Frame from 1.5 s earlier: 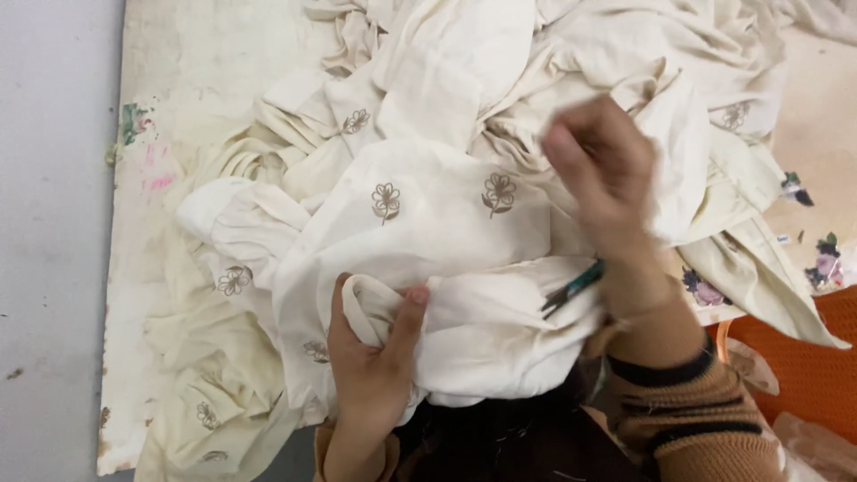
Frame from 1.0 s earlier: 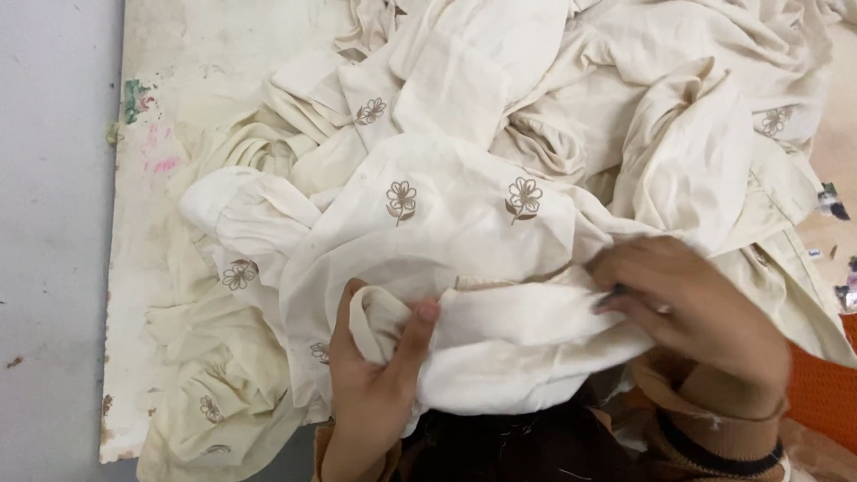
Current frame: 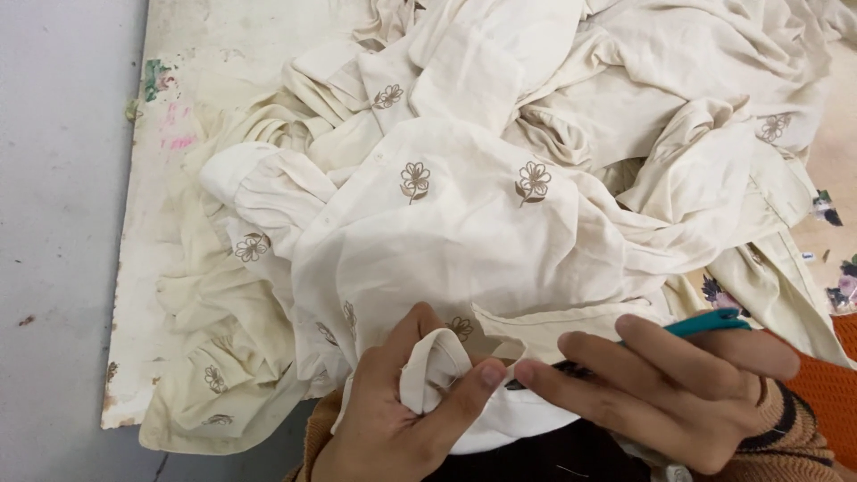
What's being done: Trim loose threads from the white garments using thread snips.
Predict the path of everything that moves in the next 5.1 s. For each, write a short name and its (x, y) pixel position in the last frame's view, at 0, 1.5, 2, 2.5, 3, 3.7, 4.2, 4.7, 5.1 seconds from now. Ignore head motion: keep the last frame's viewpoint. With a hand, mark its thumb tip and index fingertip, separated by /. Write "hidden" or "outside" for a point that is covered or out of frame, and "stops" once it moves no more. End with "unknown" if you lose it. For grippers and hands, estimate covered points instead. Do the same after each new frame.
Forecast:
teal-handled thread snips: (640, 343) (620, 305) (840, 298) (827, 185) (815, 288) (708, 337) (657, 363) (616, 401) (635, 402)
white shirt with embroidered flowers: (455, 268) (452, 284) (389, 264) (543, 302) (546, 322) (569, 304) (557, 300) (544, 296) (524, 300)
left hand: (496, 364)/(447, 378) (142, 202)/(135, 195) unknown
right hand: (605, 371)/(534, 353) (594, 330)/(554, 285) (686, 322)/(672, 271) (735, 211)/(741, 193) (748, 277)/(753, 268) (592, 343)/(637, 302) (552, 350)/(599, 374) (553, 383)/(539, 348) (607, 445)/(570, 376)

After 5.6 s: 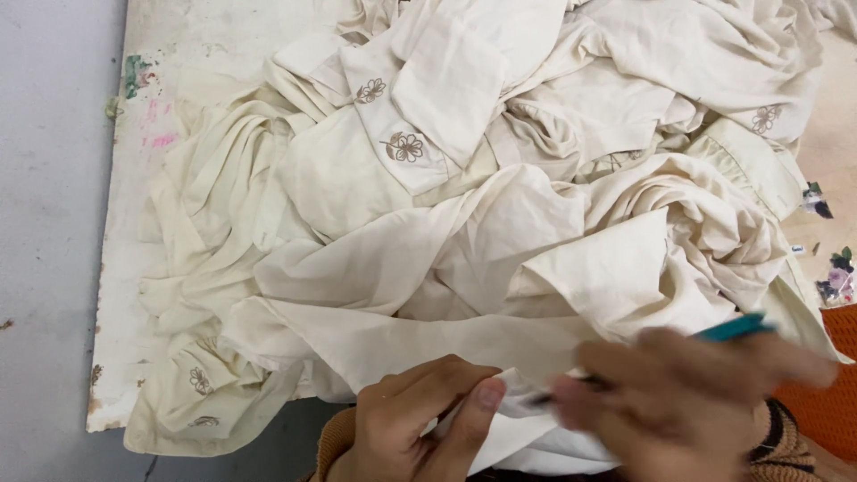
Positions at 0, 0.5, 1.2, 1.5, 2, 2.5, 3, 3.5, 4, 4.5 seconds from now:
teal-handled thread snips: (649, 361) (770, 455) (832, 399) (635, 339) (754, 469) (755, 446) (756, 422) (740, 410) (703, 360) (757, 420)
white shirt with embroidered flowers: (509, 308) (521, 310) (540, 314) (548, 314) (598, 313) (570, 305) (558, 311) (562, 315) stops
left hand: (491, 383)/(498, 391) (463, 402)/(494, 407) (463, 387)/(467, 384) (413, 316)/(413, 342) (616, 425)/(575, 308) (558, 402)/(562, 396) (511, 413)/(534, 422) (543, 422)/(556, 440) (555, 417)/(570, 434) (542, 415)/(535, 431)
right hand: (577, 398)/(600, 414) (688, 423)/(667, 391) outside/(854, 434) (624, 379)/(611, 308) (685, 380)/(667, 355) (613, 427)/(633, 398) (652, 385)/(645, 363) (751, 444)/(711, 362) (669, 405)/(642, 357) (680, 416)/(666, 383)

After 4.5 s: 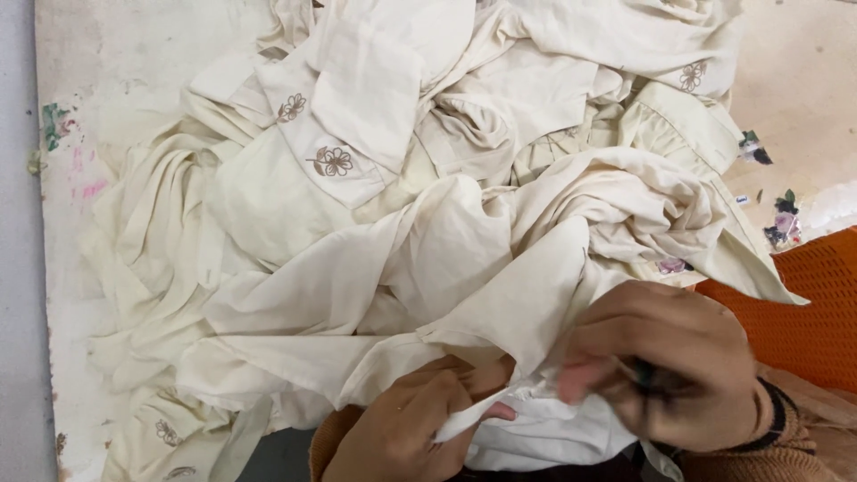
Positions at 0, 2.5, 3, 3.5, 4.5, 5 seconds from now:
teal-handled thread snips: (648, 380) (654, 381) (608, 266) (741, 192) (726, 297) (579, 383)
white shirt with embroidered flowers: (489, 301) (489, 310) (475, 317) (442, 261) (486, 309) (455, 303)
left hand: (476, 403)/(468, 421) (390, 346)/(365, 370) (378, 399)/(360, 392) (232, 346)/(157, 334) unknown
right hand: (578, 388)/(572, 356) (599, 335)/(580, 333) (612, 309)/(548, 272) (706, 163)/(700, 154) (631, 339)/(619, 298) (523, 389)/(490, 352)

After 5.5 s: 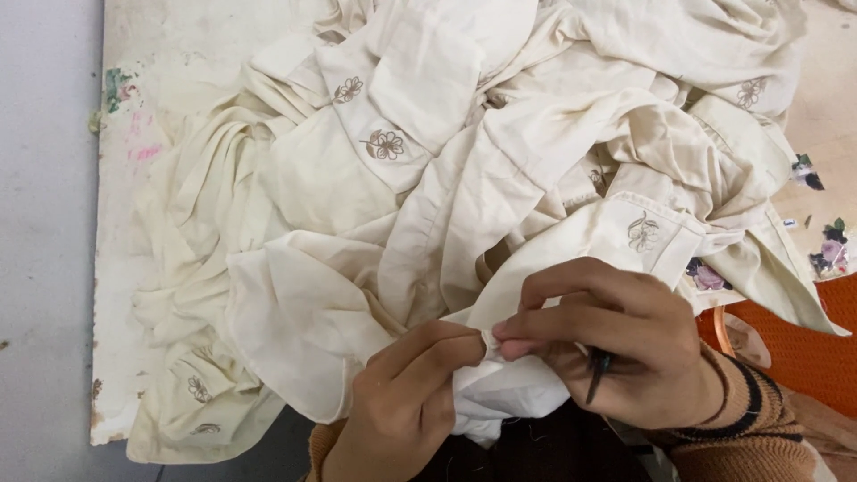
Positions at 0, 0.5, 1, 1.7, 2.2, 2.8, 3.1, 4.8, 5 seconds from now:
teal-handled thread snips: (597, 367) (616, 372) (585, 322) (680, 217) (753, 332) (628, 262) (644, 265) (713, 245) (588, 278)
white shirt with embroidered flowers: (489, 281) (485, 285) (485, 284) (540, 279) (576, 267) (517, 266) (505, 263) (579, 275) (286, 259)
left hand: (446, 348)/(479, 353) (441, 341)/(449, 345) (456, 342)/(468, 355) (475, 270)/(491, 242) (567, 318)/(562, 323) (494, 316)/(504, 324) (492, 321)/(500, 319) (494, 266)/(520, 250) (12, 359)/outside
right hand: (519, 342)/(502, 331) (643, 373)/(616, 328) (557, 368)/(520, 327) (648, 218)/(648, 192) (611, 337)/(622, 282) (627, 286)/(603, 236) (574, 315)/(556, 268) (547, 338)/(562, 259) (550, 288)/(572, 243)

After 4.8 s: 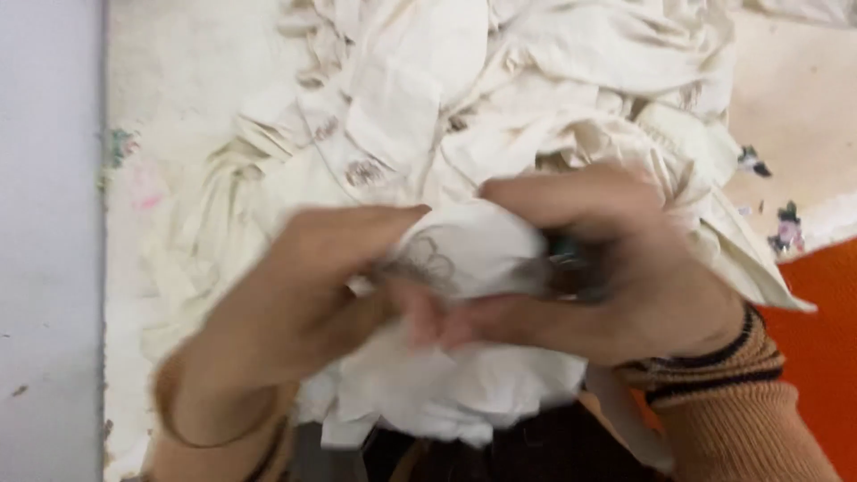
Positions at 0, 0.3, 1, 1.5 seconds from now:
teal-handled thread snips: (568, 261) (516, 297) (689, 249) (774, 226)
white shirt with embroidered flowers: (469, 295) (259, 304) (381, 270) (425, 273)
left hand: (388, 293)/(425, 278) (11, 420)/outside (70, 387)/(60, 385) (139, 422)/(168, 420)
right hand: (453, 349)/(457, 282) (483, 309)/(502, 267) (723, 132)/(726, 141) (712, 193)/(717, 203)

